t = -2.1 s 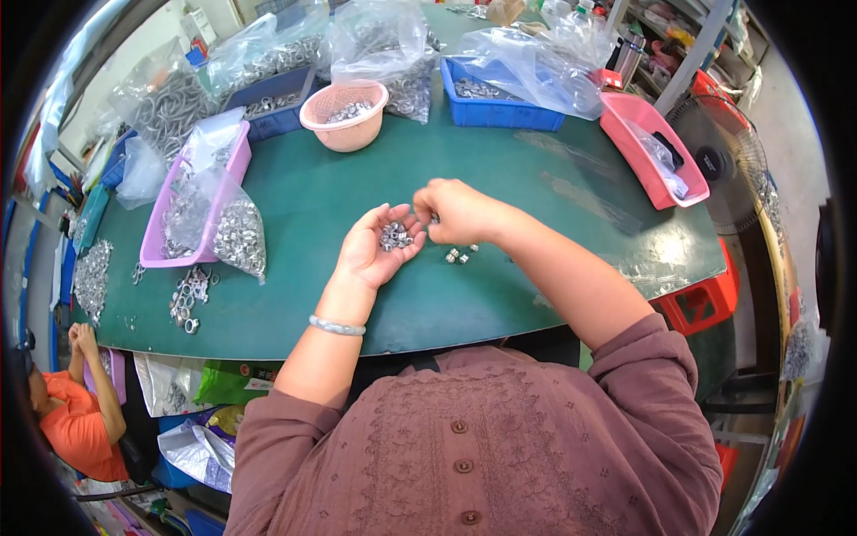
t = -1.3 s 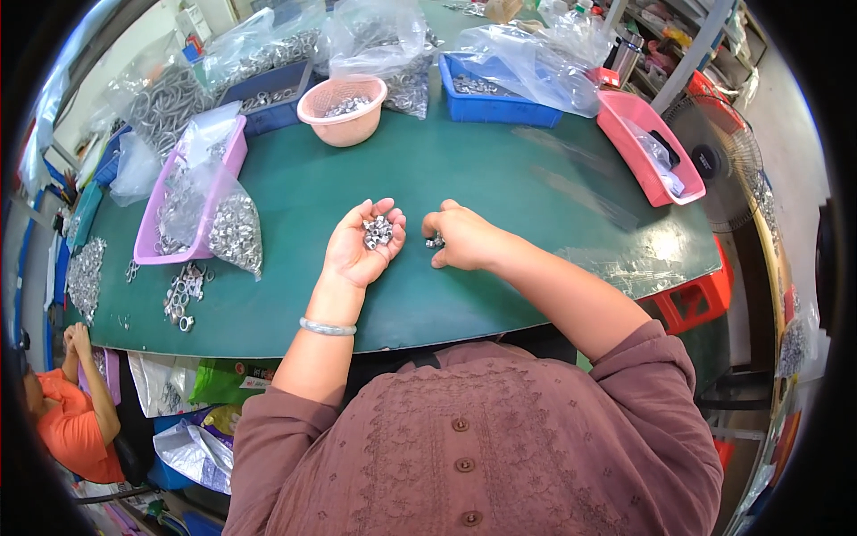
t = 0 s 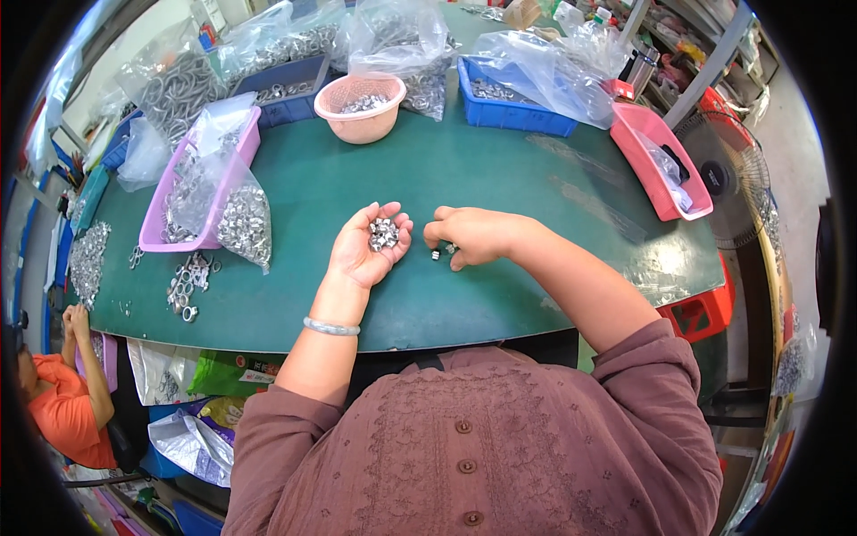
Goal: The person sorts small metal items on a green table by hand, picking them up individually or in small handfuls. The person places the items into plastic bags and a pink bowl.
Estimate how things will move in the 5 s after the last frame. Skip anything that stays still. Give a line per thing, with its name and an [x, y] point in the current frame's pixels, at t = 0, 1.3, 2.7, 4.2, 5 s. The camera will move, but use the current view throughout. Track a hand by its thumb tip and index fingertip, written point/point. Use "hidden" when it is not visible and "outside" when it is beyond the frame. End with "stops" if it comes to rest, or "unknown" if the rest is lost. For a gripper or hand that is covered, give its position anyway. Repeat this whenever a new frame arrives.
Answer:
pink perforated plastic bowl: [360, 107] [360, 107] [366, 101] [482, 134] [478, 120]
batch of round silver metal discs: [363, 103] [363, 103] [366, 104] [484, 134] [479, 178]
handful of small silver metal pieces: [383, 233] [257, 201] hidden hidden hidden
small cluster of silver metal pieces: [445, 251] [307, 165] hidden hidden hidden
left hand: [374, 202]/[394, 205] [245, 165]/[263, 164] [216, 212]/[204, 188] [415, 128]/[418, 128] [448, 132]/[433, 131]
right hand: [456, 270]/[430, 248] [312, 183]/[282, 164] [351, 117]/[364, 103] [510, 126]/[491, 91] [505, 150]/[481, 122]

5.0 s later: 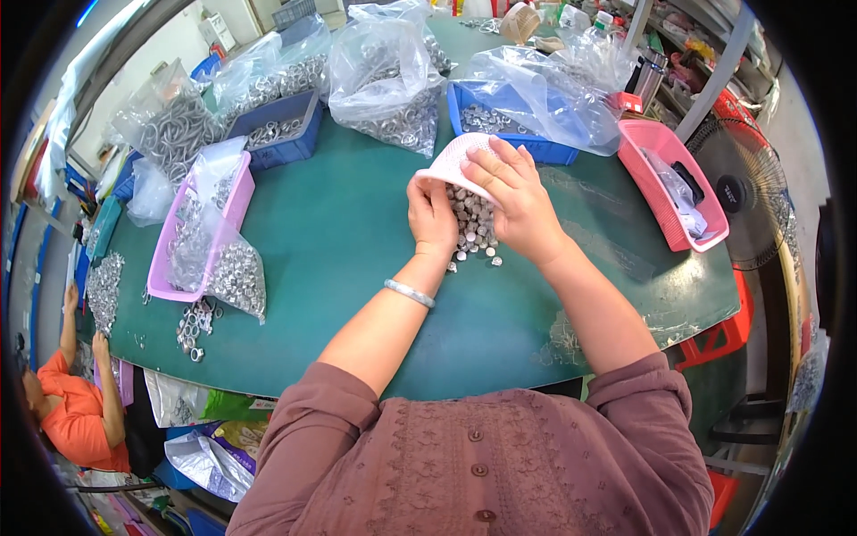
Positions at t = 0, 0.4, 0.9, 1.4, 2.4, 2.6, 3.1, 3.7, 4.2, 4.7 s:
pink perforated plastic bowl: [462, 166] [485, 177] [518, 189] [540, 180] [320, 247] stops
batch of round silver metal discs: [473, 221] [483, 240] [498, 243] [490, 238] [497, 227] [494, 230] [489, 240] stops
small clear bag of metal pieces: [238, 276] [238, 276] [238, 276] [238, 276] [240, 252] [249, 250] stops
left hand: [438, 173]/[425, 170] [454, 186]/[444, 179] [473, 230]/[466, 204] [441, 246]/[441, 217] [262, 280]/[215, 252] [248, 291]/[209, 272] [422, 320]/[427, 299] [446, 325]/[450, 304] [431, 303]/[438, 292] [428, 324]/[429, 315]
right hand: [496, 194]/[466, 166] [511, 208]/[481, 183] [540, 217]/[516, 195] [560, 207]/[534, 184] [413, 248]/[406, 216] [459, 305]/[445, 284] [515, 321]/[507, 309] [505, 327]/[507, 314] [494, 328]/[488, 316] [482, 330]/[474, 318]

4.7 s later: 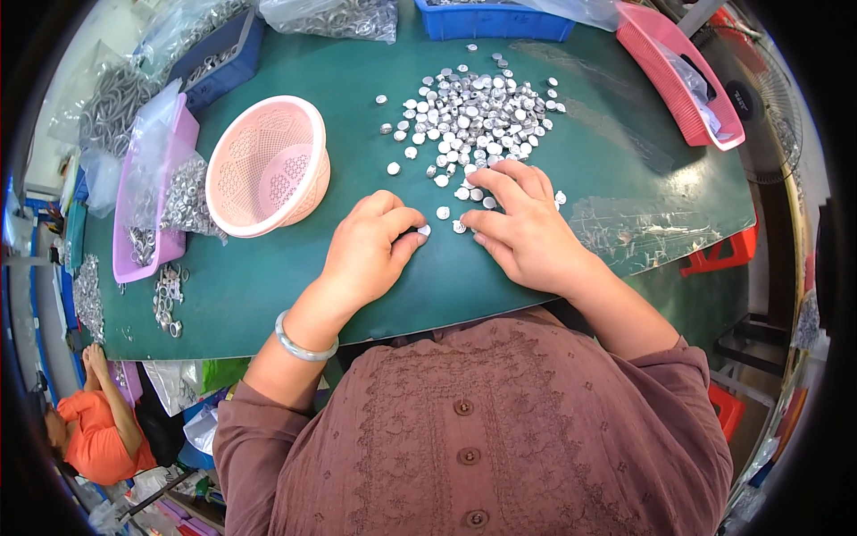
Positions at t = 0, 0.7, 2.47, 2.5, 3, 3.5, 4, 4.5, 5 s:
left hand: [417, 233]/[417, 222] [419, 232]/[407, 219] [446, 240]/[451, 221] [447, 237]/[452, 218] [454, 213]/[453, 200] [457, 223]/[454, 206] [464, 222]/[462, 209] [455, 211]/[451, 180] [461, 216]/[453, 203]
right hand: [484, 233]/[473, 219] [472, 235]/[475, 218] [506, 248]/[501, 232] [506, 247]/[501, 231] [495, 223]/[499, 210] [493, 215]/[484, 200] [501, 209]/[500, 189] [492, 231]/[490, 216] [487, 224]/[488, 210]

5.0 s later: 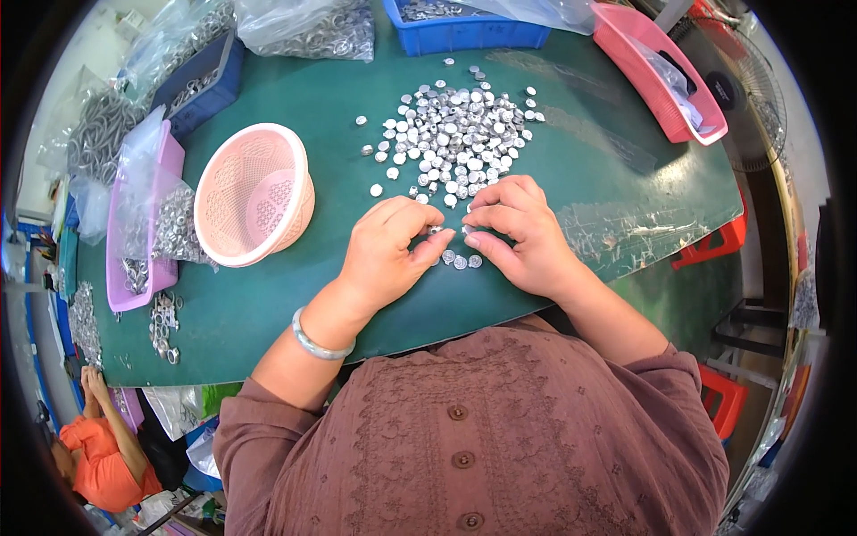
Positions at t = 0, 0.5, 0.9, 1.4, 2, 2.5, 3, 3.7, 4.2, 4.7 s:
left hand: [445, 233]/[436, 221] [450, 238]/[442, 227] [453, 239]/[447, 225] [451, 252]/[451, 229] [469, 275]/[470, 257] [474, 268]/[482, 248] [479, 240]/[487, 217] [472, 235]/[494, 221] [473, 240]/[492, 230] [488, 257]/[497, 230]
right hand: [471, 239]/[471, 225] [475, 233]/[463, 222] [476, 228]/[464, 225] [510, 223]/[500, 210] [502, 266]/[508, 252] [506, 268]/[507, 253] [517, 261]/[512, 242] [528, 248]/[523, 236] [514, 253]/[516, 240] [516, 253]/[518, 244]

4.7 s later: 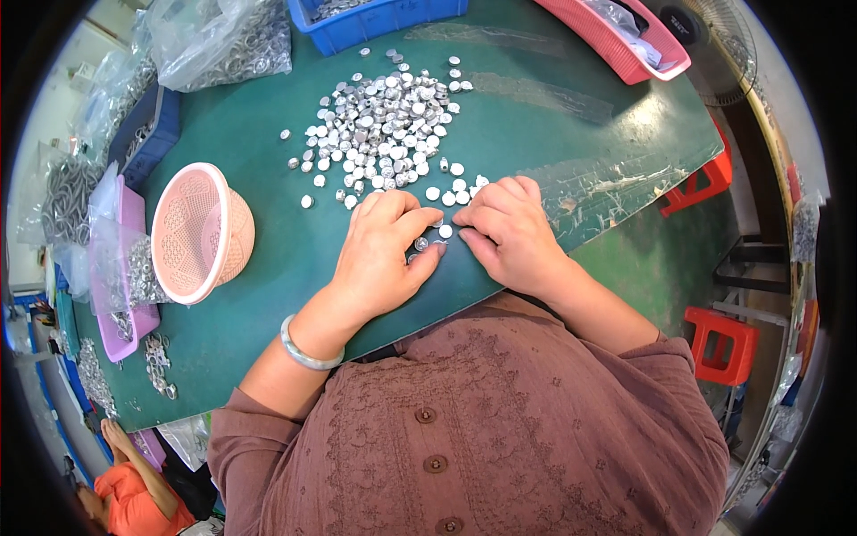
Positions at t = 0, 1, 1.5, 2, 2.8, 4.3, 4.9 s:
left hand: [433, 246]/[436, 217] [438, 242]/[433, 226] [441, 240]/[432, 227] [446, 237]/[433, 228] [437, 256]/[440, 236] [435, 217]/[437, 203] [434, 194]/[431, 181]
right hand: [464, 236]/[463, 226] [458, 222]/[442, 216] [465, 221]/[440, 219] [474, 206]/[449, 216] [488, 219]/[483, 205] [485, 197]/[489, 186] [461, 180]/[463, 171]

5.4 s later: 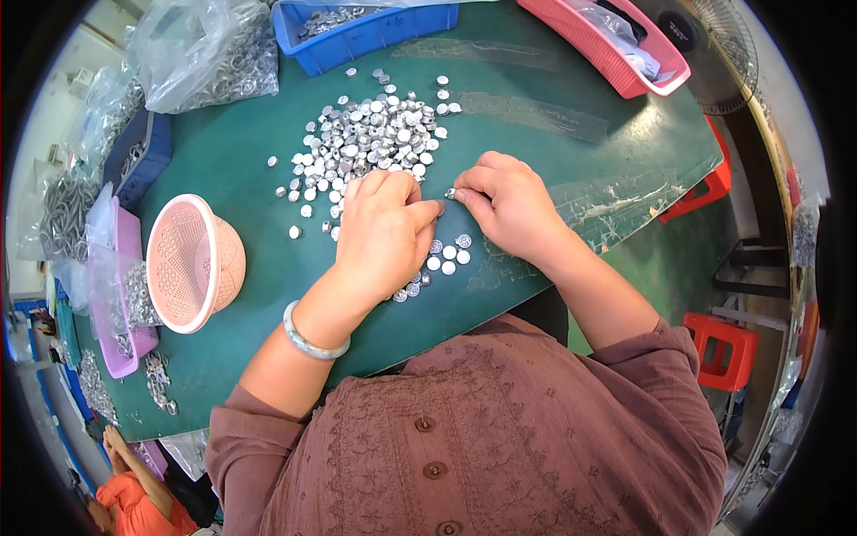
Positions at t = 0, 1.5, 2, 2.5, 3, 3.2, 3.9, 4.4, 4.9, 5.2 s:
left hand: [427, 219]/[436, 207] [416, 212]/[422, 198] [417, 227]/[424, 213] [393, 243]/[402, 226] [379, 237]/[388, 222] [369, 235]/[375, 223] [385, 244]/[382, 239] [380, 244]/[382, 238] [375, 248]/[377, 244] [344, 235]/[349, 231]
right hand: [459, 194]/[461, 191] [458, 198]/[456, 189] [458, 214]/[455, 210] [433, 213]/[422, 201] [433, 218]/[422, 206] [440, 212]/[430, 197] [410, 230]/[404, 220] [417, 231]/[413, 226] [404, 234]/[400, 231] [412, 231]/[401, 227]

